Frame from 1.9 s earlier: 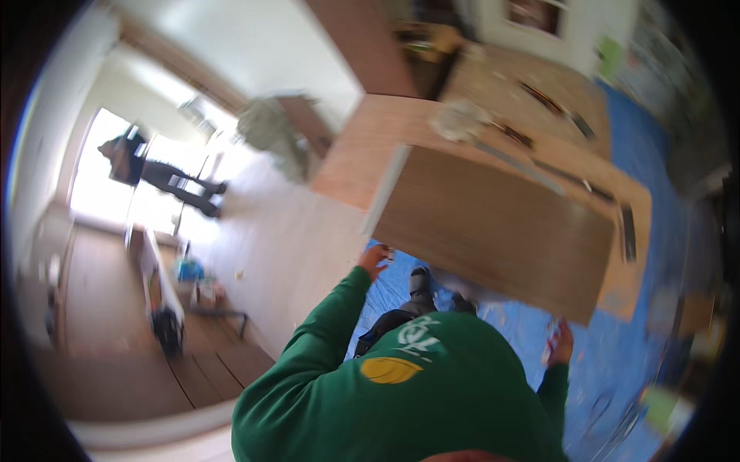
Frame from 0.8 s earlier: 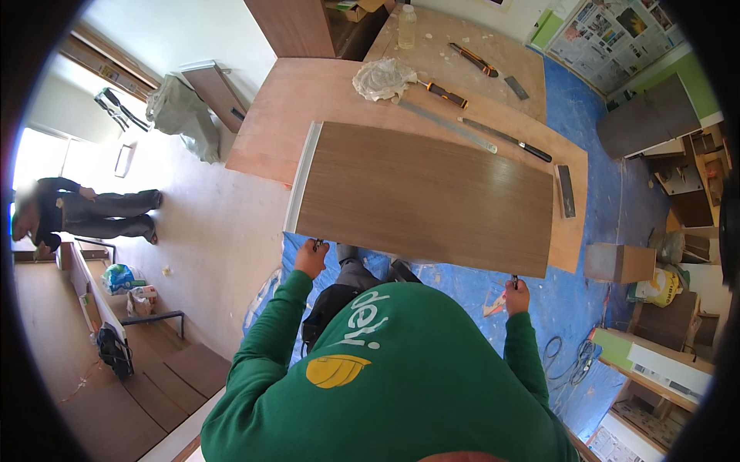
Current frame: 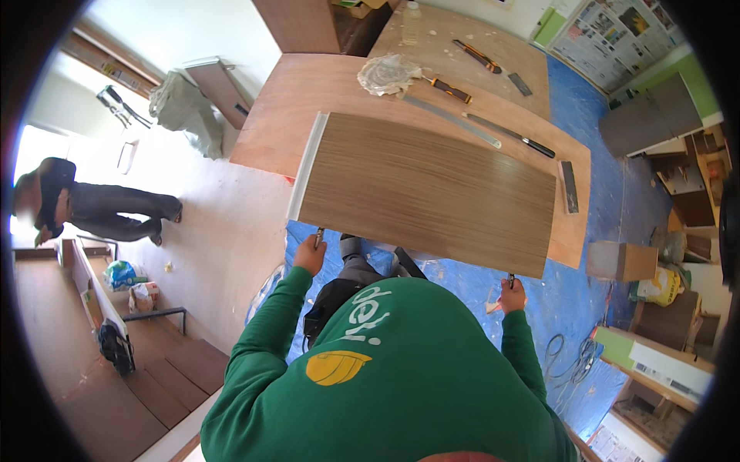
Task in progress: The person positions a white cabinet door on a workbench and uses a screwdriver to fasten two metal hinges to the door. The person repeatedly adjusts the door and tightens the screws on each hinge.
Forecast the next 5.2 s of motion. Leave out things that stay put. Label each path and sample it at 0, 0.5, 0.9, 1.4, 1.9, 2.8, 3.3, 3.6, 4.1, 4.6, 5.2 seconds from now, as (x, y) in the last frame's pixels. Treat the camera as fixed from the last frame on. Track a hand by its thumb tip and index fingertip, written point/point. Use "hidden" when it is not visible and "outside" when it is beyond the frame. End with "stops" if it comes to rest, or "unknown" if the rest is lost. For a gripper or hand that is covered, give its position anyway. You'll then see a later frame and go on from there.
white and wood-grain cabinet door with hinges: (425, 191) (444, 160) (457, 115) (457, 109) (455, 109) (449, 109) (451, 106) (438, 103) (419, 99) (454, 29) (551, 106)
left hand: (326, 243)/(319, 243) (281, 146)/(278, 143) (313, 39)/(296, 41) (322, 39)/(311, 37) (329, 42)/(318, 39) (339, 69)/(309, 32) (330, 145)/(321, 145) (315, 66)/(284, 55) (324, 73)/(308, 62) (357, 139)/(362, 119) (399, 4)/(406, 25)
right hand: (503, 281)/(505, 287) (579, 239)/(581, 233) (606, 141)/(613, 145) (593, 125)/(597, 128) (594, 125)/(600, 129) (596, 130)/(599, 132) (608, 132)/(605, 130) (630, 136)/(646, 134) (430, 99)/(440, 80) (486, 36)/(517, 22) (666, 201)/(662, 189)

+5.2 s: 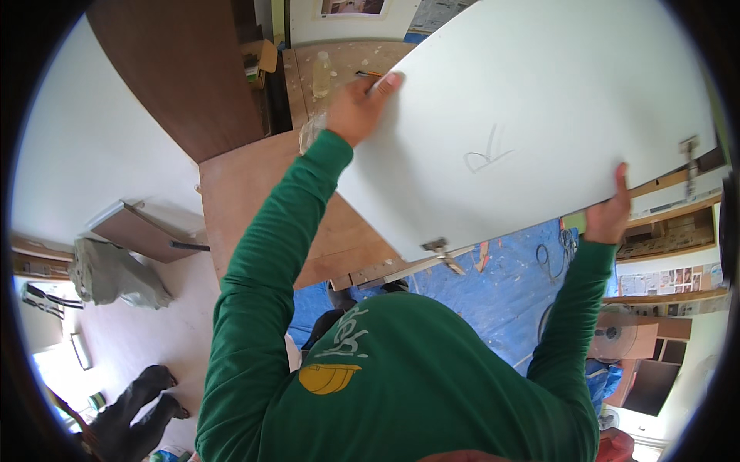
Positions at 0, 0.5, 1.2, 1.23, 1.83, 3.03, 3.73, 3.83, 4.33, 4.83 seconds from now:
white and wood-grain cabinet door with hinges: (526, 127) (394, 208) (372, 247) (372, 247) (378, 242) (380, 229) stops
left hand: (397, 77)/(381, 90) (363, 129)/(335, 140) (336, 185)/(315, 195) (337, 184)/(317, 194) (346, 183)/(326, 190) (438, 235)/(445, 210) unknown
right hand: (621, 166)/(612, 154) (476, 245)/(460, 242) (439, 273)/(427, 272) (441, 272)/(428, 271) (461, 264)/(441, 263) (488, 289)/(485, 286) (494, 271)/(498, 272) (494, 270)/(501, 268) (494, 246)/(501, 245) (497, 260)/(498, 262)

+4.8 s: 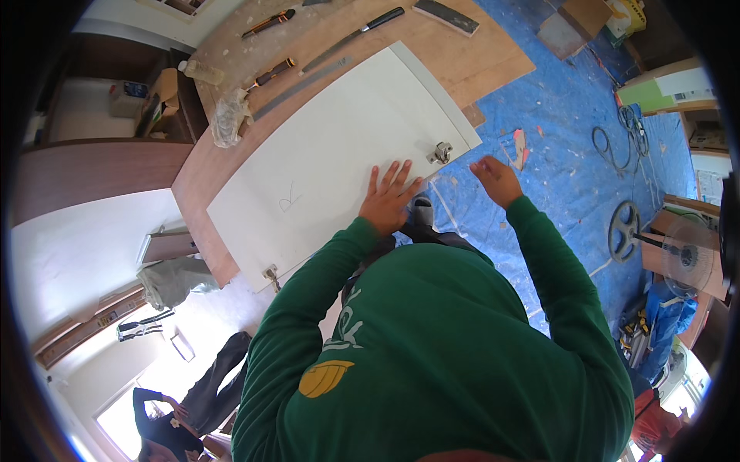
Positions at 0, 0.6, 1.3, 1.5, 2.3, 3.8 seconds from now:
left hand: (401, 205)/(420, 177) (432, 188)/(450, 163) (334, 276)/(315, 270) (308, 291)/(280, 300) (276, 288)/(273, 275) (273, 255)/(257, 244)
right hand: (470, 172)/(479, 173) (493, 236)/(498, 240) (503, 208)/(501, 202) (503, 179)/(503, 176) (488, 138)/(482, 160) (500, 117)/(499, 121)

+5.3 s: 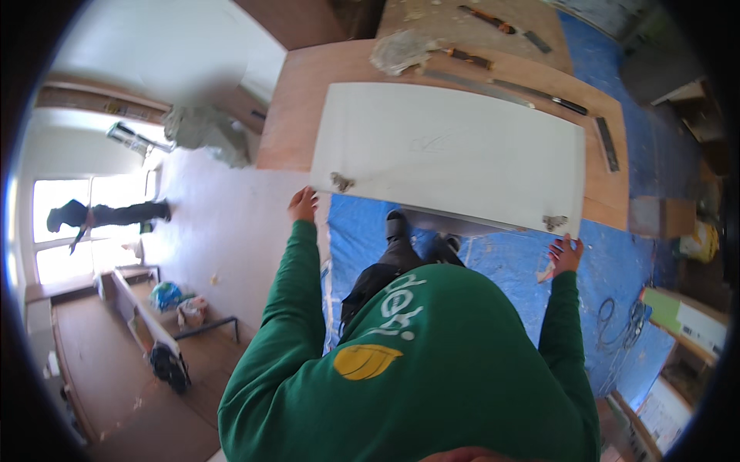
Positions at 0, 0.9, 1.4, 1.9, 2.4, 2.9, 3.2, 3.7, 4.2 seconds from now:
white and wood-grain cabinet door with hinges: (449, 152) (463, 156) (473, 156) (470, 154) (467, 148) (467, 148) (467, 148) (474, 165) (477, 174)
long metal file with black handle: (542, 95) (542, 95) (542, 95) (542, 95) (538, 99) (569, 107) (576, 213) (522, 328) (487, 319)
left hand: (308, 187)/(310, 186) (308, 185)/(309, 187) (425, 214)/(410, 224) (473, 148)/(470, 120) (472, 149)/(469, 123) (476, 147)/(472, 122) (477, 146)/(474, 120) (472, 146)/(473, 121) (476, 141)/(478, 116)
right hand: (567, 234)/(572, 236) (569, 240)/(569, 245) (581, 262)/(585, 261) (584, 149)/(583, 144) (557, 109)/(551, 98) (583, 143)/(581, 149) (567, 238)/(548, 241) (490, 333)/(483, 324) (485, 313)/(481, 301)

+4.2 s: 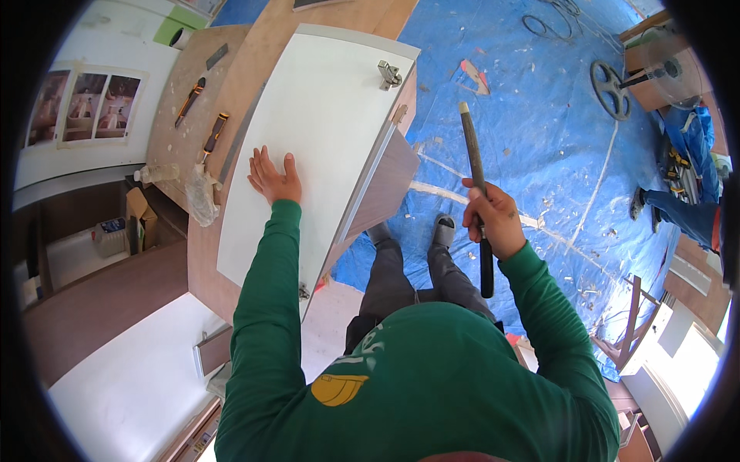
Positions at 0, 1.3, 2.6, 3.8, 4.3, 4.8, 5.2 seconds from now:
white and wood-grain cabinet door with hinges: (318, 162) (325, 108) (331, 87) (328, 89) stops
long metal file with black handle: (479, 194) (431, 86) (429, 76) (422, 89) (429, 69) (422, 84) (429, 60)
left hand: (291, 151)/(266, 144) (395, 39)/(403, 60) (375, 36)/(391, 54) stops
right hand: (474, 191)/(462, 189) (446, 102)/(440, 79) (441, 95)/(436, 74) (434, 102)/(427, 80) (436, 87)/(434, 69) (433, 95)/(428, 75) (423, 58)/(445, 48)

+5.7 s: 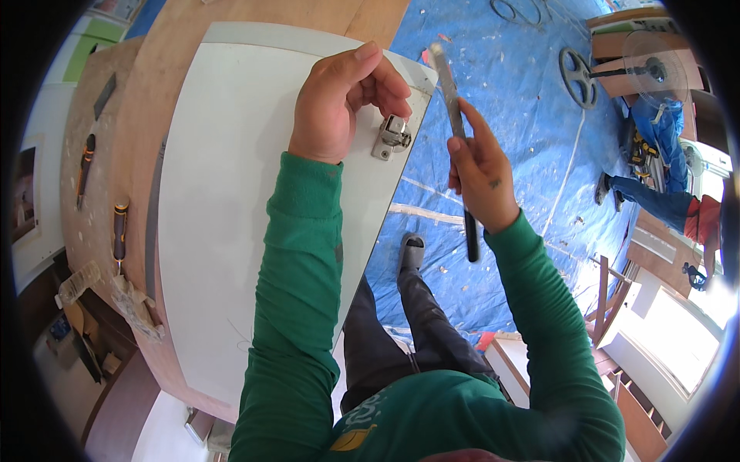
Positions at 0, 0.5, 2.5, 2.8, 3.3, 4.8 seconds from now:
white and wood-grain cabinet door with hinges: (280, 196) (279, 203) (277, 210) (279, 204) (277, 205) (272, 216)
long metal file with black handle: (460, 144) (445, 186) (446, 188) (449, 137) (447, 179) (440, 219)
left hand: (362, 46)/(399, 93) (364, 49)/(399, 86) (310, 30)/(369, 64) (314, 26)/(372, 61) (308, 25)/(370, 62) (424, 116)/(444, 96)
right hand: (453, 144)/(459, 107) (438, 187)/(436, 144) (438, 181)/(433, 144) (443, 145)/(439, 108) (440, 178)/(436, 142) (434, 219)/(430, 184)

